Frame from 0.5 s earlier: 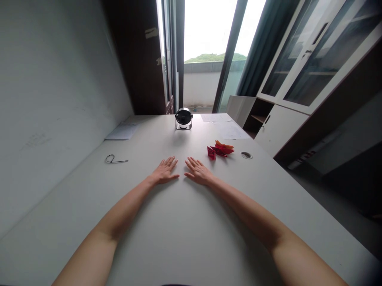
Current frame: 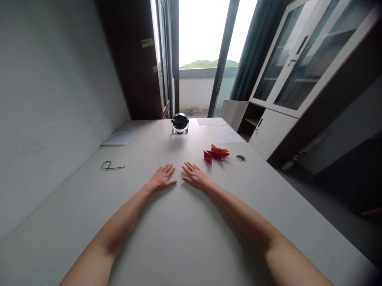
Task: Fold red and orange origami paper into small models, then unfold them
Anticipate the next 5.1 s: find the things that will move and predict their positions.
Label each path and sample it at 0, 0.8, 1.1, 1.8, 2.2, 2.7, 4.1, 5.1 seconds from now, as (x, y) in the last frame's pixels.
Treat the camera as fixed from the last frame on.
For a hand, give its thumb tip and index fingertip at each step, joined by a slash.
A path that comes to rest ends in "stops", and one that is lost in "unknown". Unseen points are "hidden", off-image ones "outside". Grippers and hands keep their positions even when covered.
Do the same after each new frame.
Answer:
red origami paper: (208, 157) (208, 157) (208, 157) (208, 157) (208, 157) (208, 157) (207, 153) (175, 170)

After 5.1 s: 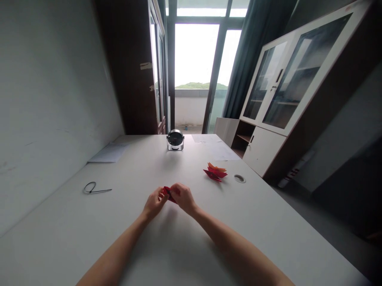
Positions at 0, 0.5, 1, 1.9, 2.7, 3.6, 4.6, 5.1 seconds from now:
right hand: (173, 192)/(171, 193) (175, 187)/(175, 189) (179, 183)/(180, 185) (175, 189)/(176, 191) (175, 196)/(174, 196) (179, 187)/(179, 190) stops

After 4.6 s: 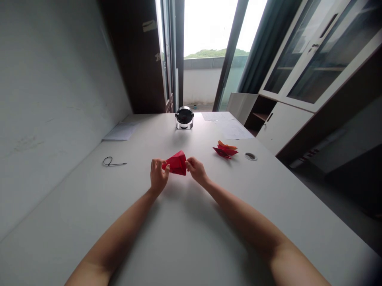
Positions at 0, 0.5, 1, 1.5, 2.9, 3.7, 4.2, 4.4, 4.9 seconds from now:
red origami paper: (177, 164) (180, 168) (178, 162) (177, 162) (137, 165) (133, 163) (130, 162) stops
red origami paper: (222, 153) (222, 153) (222, 153) (222, 153) (219, 151) (206, 154) (191, 160) (186, 161) (181, 165)
left hand: (170, 166)/(168, 165) (176, 173)/(180, 171) (165, 164)/(165, 162) (154, 160)/(155, 161) (149, 168)/(147, 162) (138, 168)/(134, 161) (139, 166)/(138, 161) (155, 165)/(156, 162) (179, 164)/(181, 164)
right hand: (187, 162)/(187, 165) (186, 163)/(187, 166) (194, 157)/(195, 160) (199, 157)/(200, 159) (221, 153)/(220, 149) (212, 155)/(209, 153) (197, 161)/(194, 160) (191, 163)/(187, 162) (184, 168)/(181, 168)

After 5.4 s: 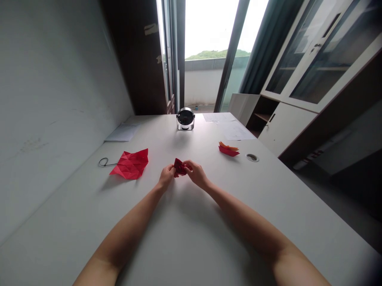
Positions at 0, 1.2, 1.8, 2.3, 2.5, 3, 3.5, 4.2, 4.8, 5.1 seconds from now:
red origami paper: (180, 168) (180, 169) (183, 169) (184, 168) (183, 168) (185, 171) (186, 172) (188, 170) (190, 163) (191, 167)
left hand: (177, 167)/(180, 169) (180, 166)/(182, 169) (180, 168)/(182, 172) (180, 170)/(181, 170) (183, 172)/(184, 171) (186, 175)/(187, 177) (184, 174)/(186, 177) (181, 169)/(181, 169) (179, 168)/(179, 170) (183, 171)/(185, 175)
right hand: (185, 168)/(183, 166) (185, 168)/(183, 167) (186, 167)/(185, 169) (187, 166)/(187, 169) (187, 166)/(187, 169) (187, 167)/(186, 168) (187, 169)/(186, 170) (191, 168)/(189, 169) (197, 157)/(198, 158) (196, 157)/(198, 160)

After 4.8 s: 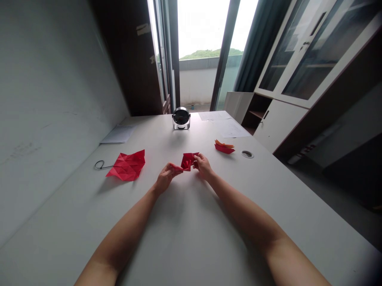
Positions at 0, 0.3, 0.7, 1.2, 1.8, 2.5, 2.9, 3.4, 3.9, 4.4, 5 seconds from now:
red origami paper: (187, 162) (188, 166) (185, 167) (181, 165) (178, 165) (175, 166) (176, 162) (177, 165) (175, 165) (176, 159) (176, 160)
left hand: (176, 168)/(176, 169) (180, 170)/(182, 174) (182, 171)/(180, 173) (179, 170)/(177, 166) (176, 167)/(176, 168) (174, 166)/(173, 166) (174, 166)/(174, 166) (174, 165)/(175, 166) (172, 164)/(173, 167) (165, 161)/(167, 164) (164, 161)/(168, 162)
right hand: (194, 156)/(194, 157) (192, 156)/(195, 159) (191, 157)/(192, 159) (188, 158)/(188, 159) (182, 165)/(183, 165) (181, 170)/(177, 168) (180, 170)/(179, 165) (182, 167)/(180, 168) (183, 166)/(182, 168) (193, 157)/(194, 160) (186, 161)/(185, 160)

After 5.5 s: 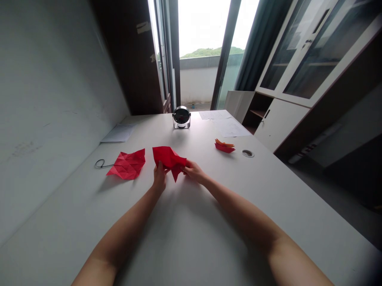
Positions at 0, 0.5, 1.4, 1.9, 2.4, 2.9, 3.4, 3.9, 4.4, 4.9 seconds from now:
red origami paper: (171, 160) (171, 159) (176, 158) (178, 159) (177, 159) (179, 156) (178, 154) (183, 159) (182, 160) (180, 164)
right hand: (181, 167)/(180, 166) (185, 163)/(185, 167) (186, 161)/(184, 161) (187, 161)/(185, 161) (186, 163)/(183, 162) (188, 163)/(187, 163) (194, 157)/(193, 157) (196, 156)/(197, 156) (197, 154)/(196, 155) (192, 159)/(192, 161)

